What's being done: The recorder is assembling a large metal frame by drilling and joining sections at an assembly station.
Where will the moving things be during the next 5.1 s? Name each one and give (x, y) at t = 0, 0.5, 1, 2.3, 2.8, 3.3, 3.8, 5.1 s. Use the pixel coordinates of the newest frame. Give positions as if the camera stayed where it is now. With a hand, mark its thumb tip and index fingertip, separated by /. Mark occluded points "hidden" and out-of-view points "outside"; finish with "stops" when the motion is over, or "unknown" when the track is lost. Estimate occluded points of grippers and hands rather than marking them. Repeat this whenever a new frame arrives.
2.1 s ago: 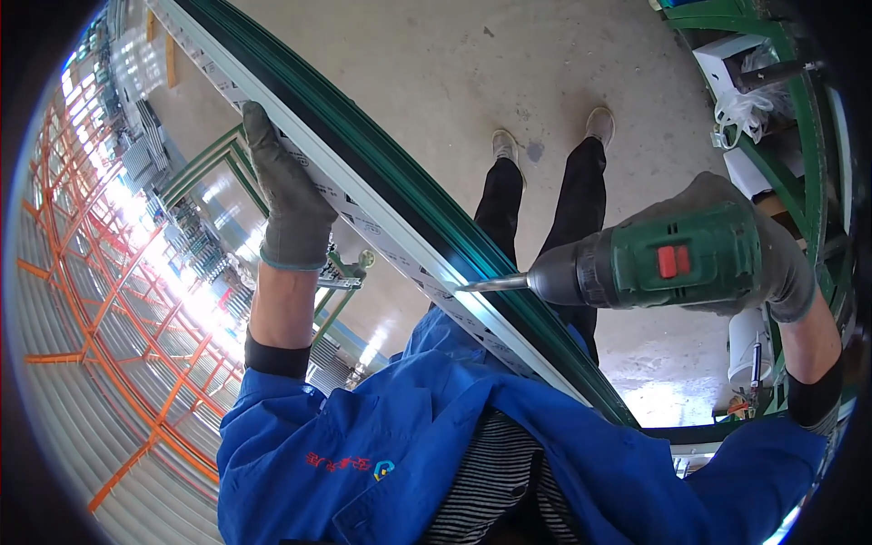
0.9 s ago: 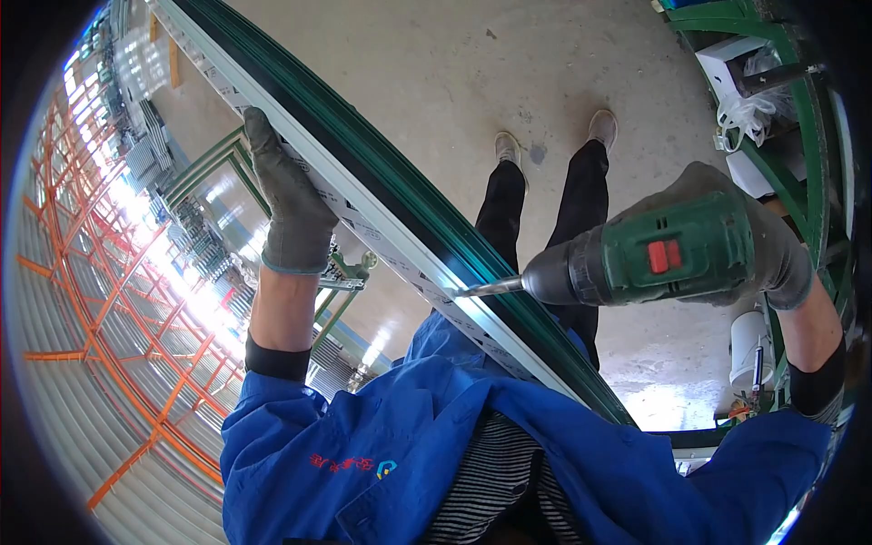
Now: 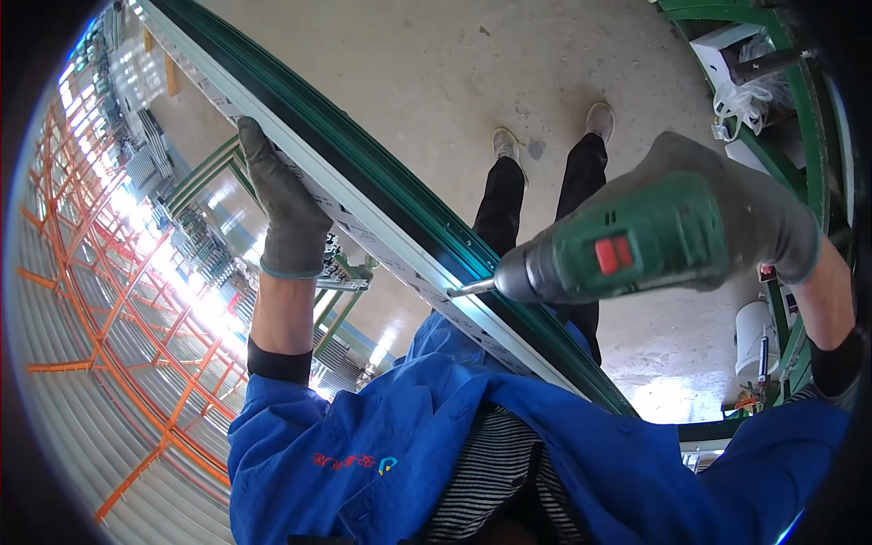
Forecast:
green cordless drill: (613, 248) (614, 243) (613, 244) (613, 250) (744, 190) (714, 123) outside outside
left hand: (247, 125)/(302, 97) (245, 127)/(300, 99) (248, 121)/(295, 98) (245, 124)/(297, 95) (242, 124)/(296, 95) (203, 88)/(251, 44) (164, 25)/outside (154, 20)/(179, 5)
right hand: (666, 282)/(620, 233) (620, 318)/(550, 268) (617, 320)/(549, 264) (648, 302)/(590, 230) (743, 231)/(732, 187) (700, 199)/(686, 102) (266, 7)/outside outside

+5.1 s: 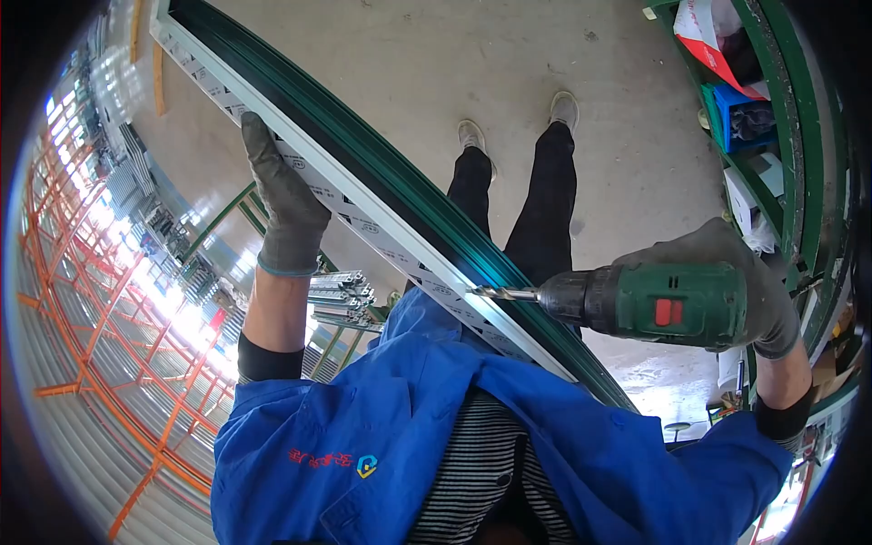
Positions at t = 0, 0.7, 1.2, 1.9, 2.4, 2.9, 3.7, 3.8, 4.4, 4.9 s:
green cordless drill: (650, 301) (650, 304) (649, 305) (651, 295) (648, 300) (649, 280) (644, 266) (641, 262) (639, 255) (636, 253)
right hand: (664, 339)/(632, 278) (665, 344)/(631, 278) (664, 345)/(628, 278) (663, 323)/(624, 261) (657, 324)/(620, 271) (654, 310)/(619, 264) (660, 288)/(620, 244) (657, 295)/(615, 250) (661, 292)/(610, 239) (662, 291)/(610, 241)

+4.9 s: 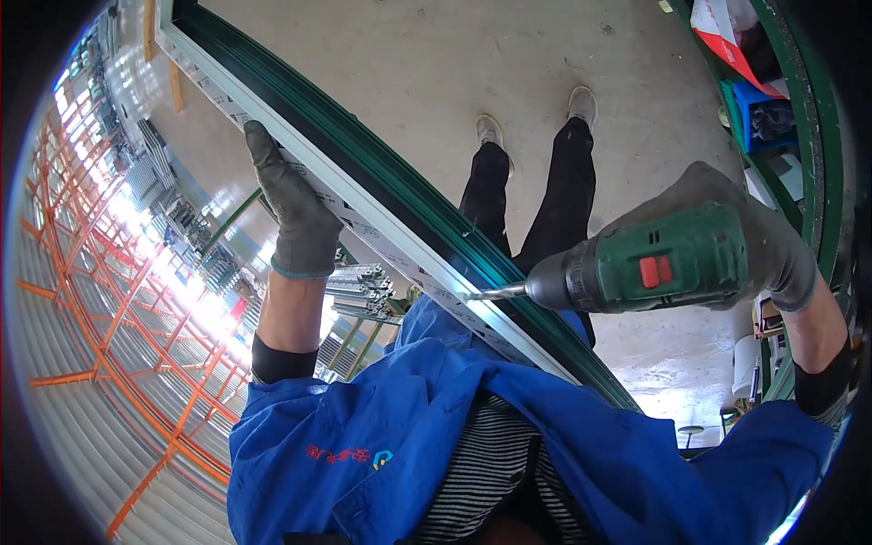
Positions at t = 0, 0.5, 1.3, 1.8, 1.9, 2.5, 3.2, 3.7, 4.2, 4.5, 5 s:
green cordless drill: (640, 264) (627, 282) (626, 250) (627, 247) (627, 247) (624, 245) (622, 242) (710, 196) (690, 131) (361, 20) outside
left hand: (255, 127)/(304, 99) (258, 125)/(307, 98) (257, 117)/(304, 96) (253, 122)/(303, 92) (253, 122)/(302, 93) (259, 115)/(303, 93) (255, 118)/(302, 92) (251, 112)/(302, 87) (241, 95)/(291, 63) (187, 51)/(233, 16) (159, 17)/outside
right hand: (667, 305)/(612, 252) (654, 304)/(599, 244) (656, 287)/(629, 212) (655, 287)/(624, 214) (656, 286)/(624, 215) (654, 270)/(626, 211) (648, 280)/(603, 231) (745, 244)/(726, 179) (658, 192)/(652, 85) (377, 106)/(337, 25) outside

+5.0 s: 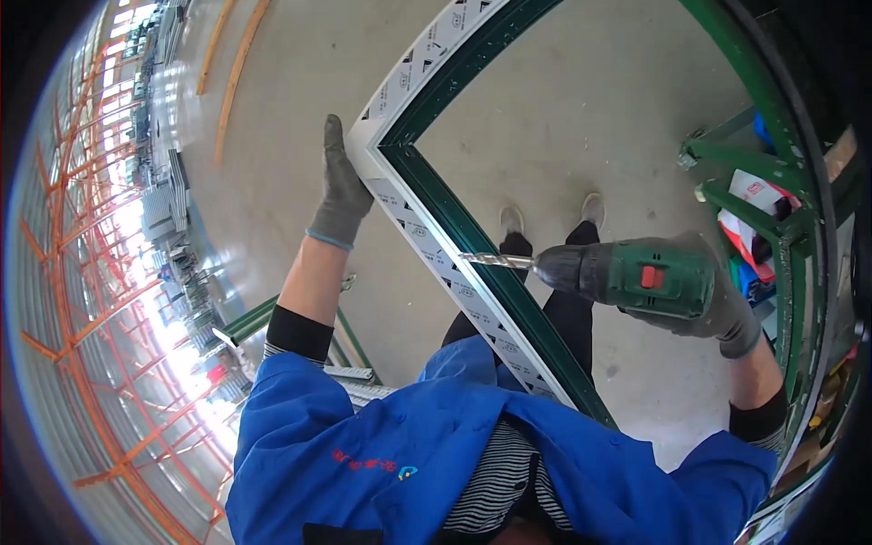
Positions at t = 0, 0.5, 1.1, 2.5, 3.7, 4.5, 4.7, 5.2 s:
green cordless drill: (632, 275) (606, 245) (604, 244) (598, 209) (591, 201) (575, 183) stops
right hand: (634, 312)/(625, 262) (617, 266)/(586, 222) (615, 258)/(585, 224) (629, 238)/(589, 180) (632, 195)/(595, 164) (599, 206)/(554, 170) (603, 206)/(554, 174) (595, 212)/(554, 157)

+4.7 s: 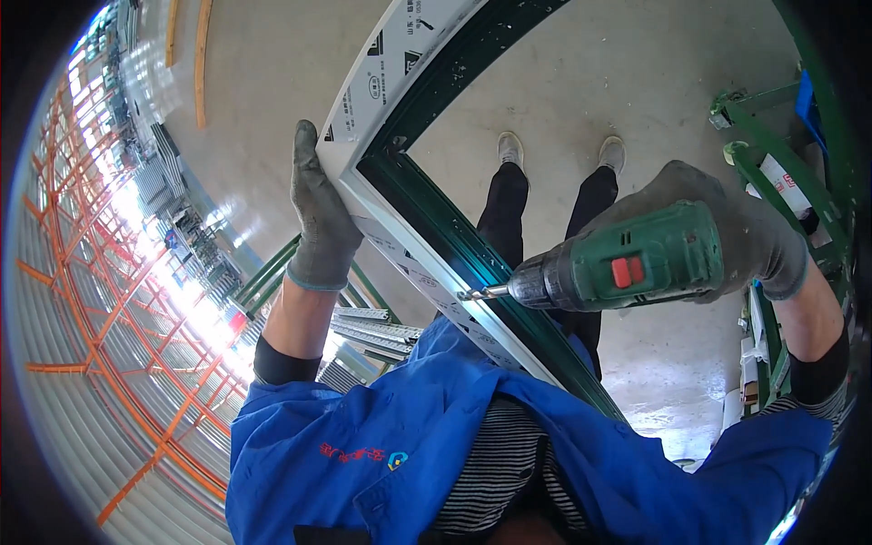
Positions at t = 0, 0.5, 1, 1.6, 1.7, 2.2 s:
green cordless drill: (621, 263) (624, 265) (624, 244) (618, 232) (618, 234) (616, 240)
right hand: (647, 305)/(598, 257) (637, 304)/(601, 227) (639, 297)/(629, 229) (642, 284)/(626, 235) (641, 287)/(622, 240) (646, 281)/(633, 231)

